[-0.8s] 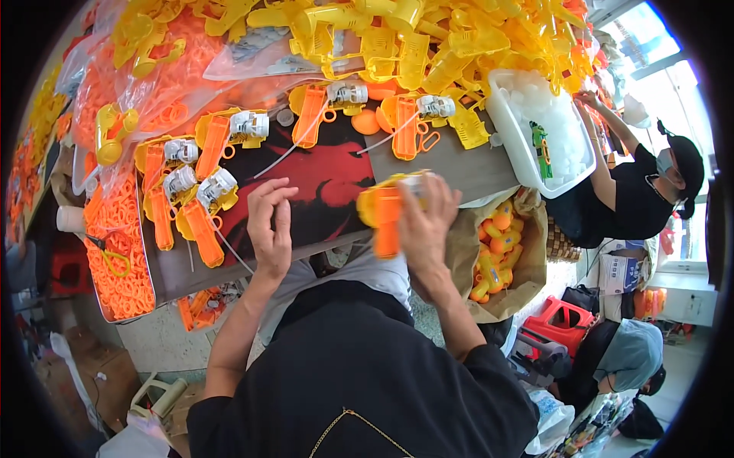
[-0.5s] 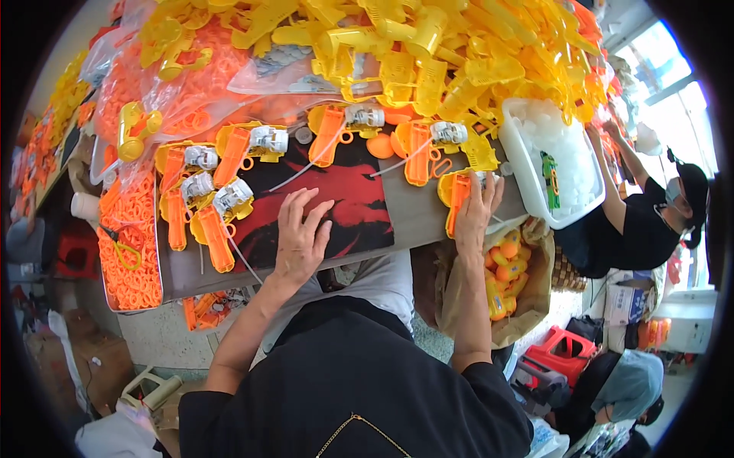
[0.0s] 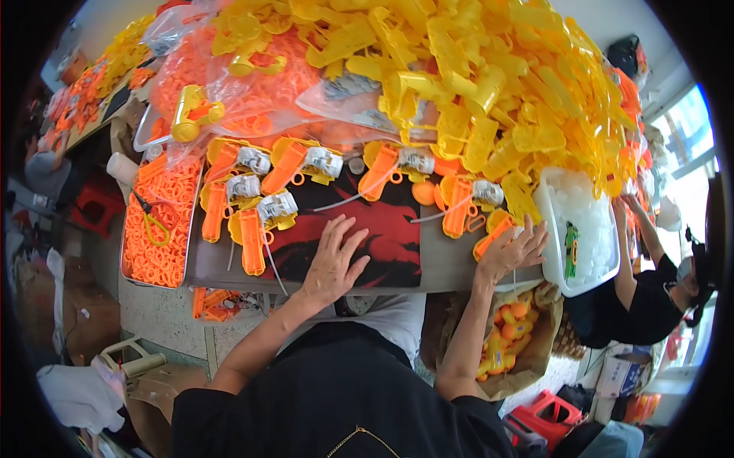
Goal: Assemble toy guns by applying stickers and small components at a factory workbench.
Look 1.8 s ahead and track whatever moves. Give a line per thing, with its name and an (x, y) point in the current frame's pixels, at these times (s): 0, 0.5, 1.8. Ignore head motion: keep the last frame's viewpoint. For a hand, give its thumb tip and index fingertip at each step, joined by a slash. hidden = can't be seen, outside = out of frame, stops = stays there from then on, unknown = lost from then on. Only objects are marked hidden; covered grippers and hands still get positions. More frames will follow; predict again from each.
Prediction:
right hand: (513, 226)/(527, 214) (384, 108)/(403, 100) (493, 131)/(485, 129)

